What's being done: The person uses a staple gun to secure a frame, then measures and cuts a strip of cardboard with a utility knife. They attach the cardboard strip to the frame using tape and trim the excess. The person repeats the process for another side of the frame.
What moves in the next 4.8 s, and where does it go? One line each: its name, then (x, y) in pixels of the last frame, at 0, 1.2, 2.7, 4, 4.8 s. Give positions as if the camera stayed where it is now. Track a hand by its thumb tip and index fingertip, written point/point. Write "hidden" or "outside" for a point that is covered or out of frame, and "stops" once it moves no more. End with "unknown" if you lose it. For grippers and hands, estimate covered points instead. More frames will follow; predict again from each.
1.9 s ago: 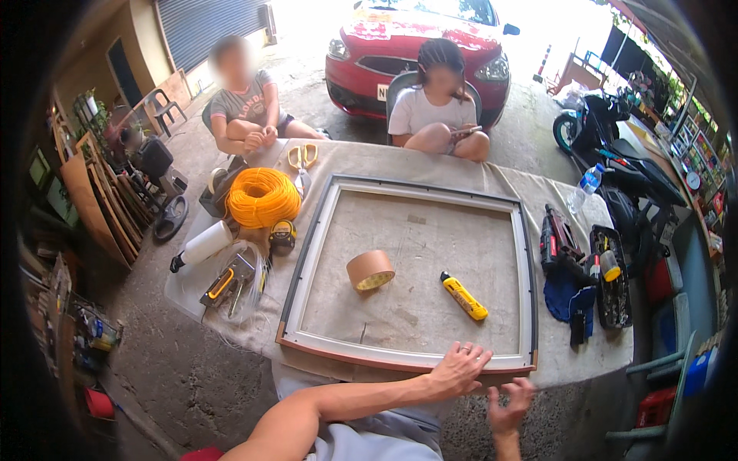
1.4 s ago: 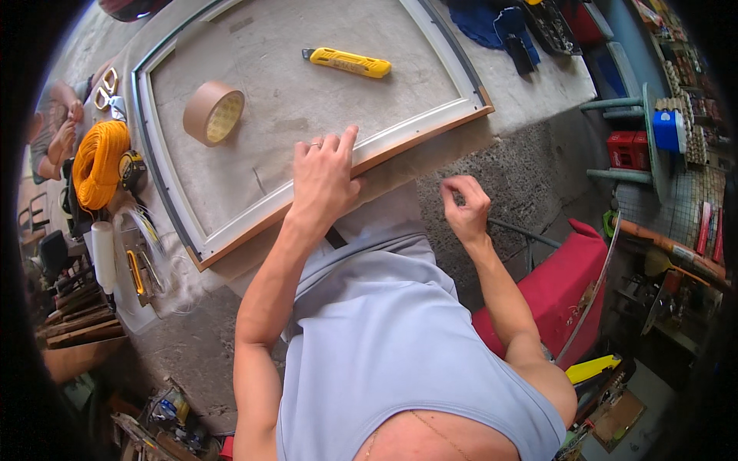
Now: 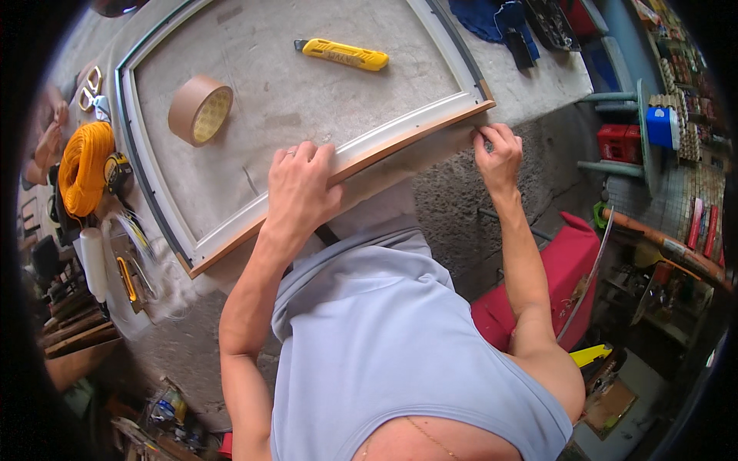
left hand: (335, 186)/(331, 146) (364, 218)/(360, 192) (330, 177)/(332, 161) (461, 112)/(468, 81) (474, 107)/(475, 83)
right hand: (477, 136)/(481, 130) (423, 151)/(423, 145) (441, 128)/(461, 110) (455, 132)/(488, 101) (462, 129)/(487, 103)

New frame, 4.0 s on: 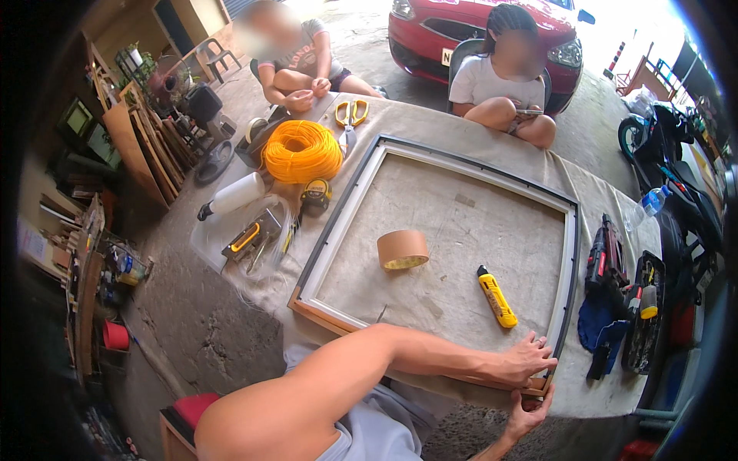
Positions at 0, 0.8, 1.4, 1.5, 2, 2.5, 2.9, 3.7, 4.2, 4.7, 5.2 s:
left hand: (526, 383)/(548, 365) (537, 384)/(553, 368) (501, 379)/(541, 365) (479, 375)/(522, 362) (378, 341)/(424, 324) (316, 309)/(361, 288) (326, 292)/(360, 281) (332, 340)/(325, 314) (332, 346)/(318, 310) (330, 340)/(317, 308) (383, 365)/(393, 344)
right hand: (510, 392)/(550, 385) (516, 394)/(548, 386) (525, 388)/(550, 381) (527, 386)/(552, 379) (536, 388)/(558, 381) (535, 389)/(558, 381) (536, 388)/(558, 379) (446, 379)/(463, 373) (521, 391)/(533, 383) (539, 382)/(546, 380) (550, 374)/(554, 375)

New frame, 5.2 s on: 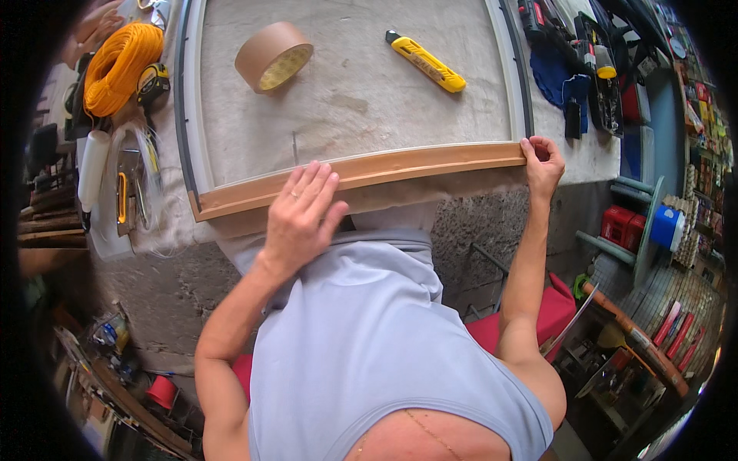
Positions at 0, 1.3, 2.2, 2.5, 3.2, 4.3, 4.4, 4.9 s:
yellow utility knife: (427, 62) (427, 62) (427, 62) (427, 62) (427, 62) (441, 59) (444, 72) (274, 194)
left hand: (334, 206)/(329, 175) (501, 159)/(478, 129) (483, 158)/(466, 135) (441, 161)/(439, 134) (271, 187)/(270, 153) (253, 187)/(240, 154) (225, 187)/(213, 155) (212, 193)/(192, 164)
right hand: (524, 140)/(529, 140) (517, 139)/(524, 141) (517, 142)/(523, 141) (517, 140)/(524, 141) (524, 138)/(531, 140) (450, 60)/(446, 39) (455, 75)/(448, 45) (290, 187)/(282, 174)

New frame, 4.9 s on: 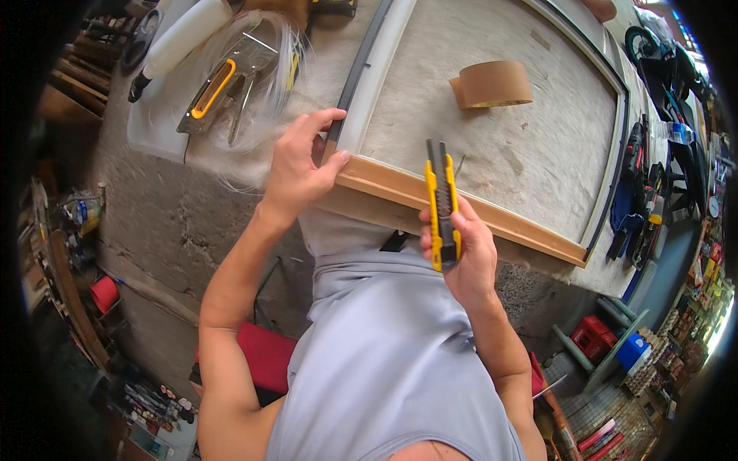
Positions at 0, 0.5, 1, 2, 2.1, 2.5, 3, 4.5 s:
yellow utility knife: (442, 205) (395, 208) (342, 230) (330, 224) (333, 227) (330, 229) (478, 238) (579, 294)
left hand: (344, 155)/(341, 111) (333, 155)/(339, 117) (337, 148)/(327, 125) (334, 151)/(325, 128) (334, 151)/(325, 128) (332, 150)/(325, 130) (341, 163)/(348, 158) (542, 252)/(547, 236)
right hand: (455, 207)/(438, 186) (412, 217)/(402, 198) (347, 237)/(354, 191) (328, 226)/(341, 165) (329, 226)/(342, 165) (327, 228)/(343, 167) (476, 246)/(509, 196) (582, 298)/(597, 276)

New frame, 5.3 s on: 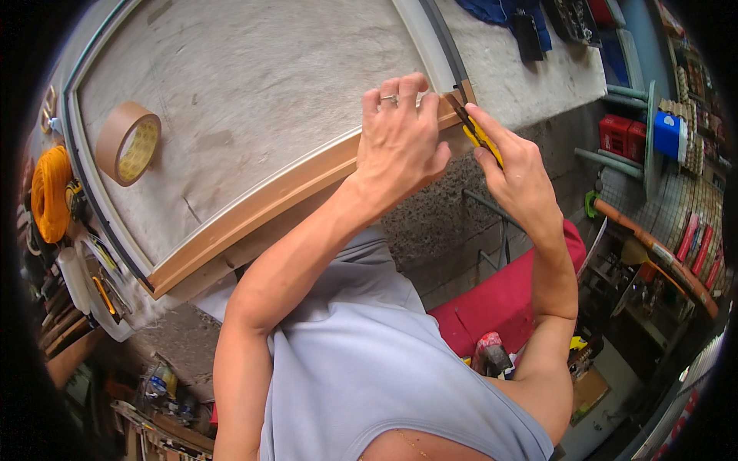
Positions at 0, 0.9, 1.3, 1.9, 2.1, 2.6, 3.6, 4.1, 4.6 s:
gray and white rectangular frame: (248, 109) (248, 109) (248, 109) (248, 109) (248, 109) (203, 105) (197, 83) (119, 34) (187, 60)
yellow utility knife: (480, 138) (501, 120) (514, 80) (505, 59) stops
left hand: (440, 143)/(433, 103) (428, 134)/(437, 99) (428, 132)/(435, 95) (339, 185)/(314, 153) (252, 235)/(223, 211) (198, 268)/(165, 262) (109, 211)/(94, 195) (121, 312)/(107, 270) (169, 274)/(187, 262)
right hand: (483, 147)/(474, 103) (503, 138)/(496, 91) (515, 97)/(516, 52) (408, 121)/(411, 95) (368, 165)/(358, 131) (379, 159)/(365, 125) (296, 200)/(283, 198) outside/(442, 15) outside

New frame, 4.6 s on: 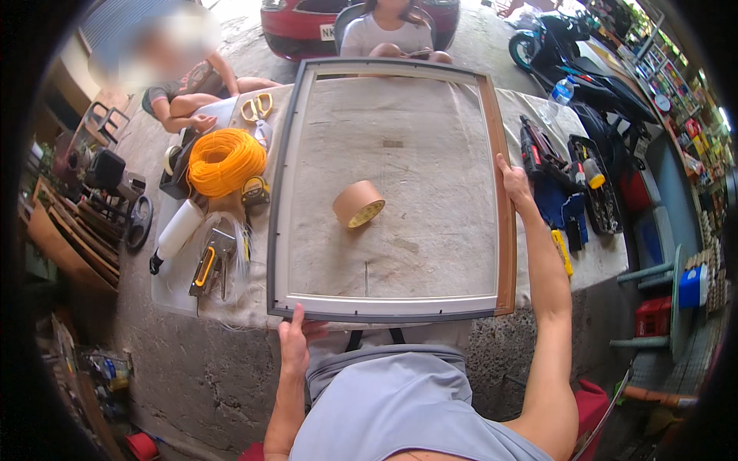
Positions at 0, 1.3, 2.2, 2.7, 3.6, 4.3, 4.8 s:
gray and white rectangular frame: (392, 188) (392, 204) stops
roll of brown tape: (359, 204) (376, 291) (359, 298) (362, 294) (363, 291) (360, 291) (413, 289)
left hand: (297, 304)/(312, 308) (343, 269)/(347, 274) (302, 291)/(290, 289) (297, 290)/(295, 294) (295, 286)/(285, 285) (287, 248)/(290, 262) (278, 252)/(277, 262)
right hand: (499, 156)/(502, 179) (388, 322)/(389, 291) (350, 304)/(366, 299) (350, 300)/(368, 295) (353, 298)/(368, 291) (352, 307)/(362, 294) (433, 304)/(428, 293)

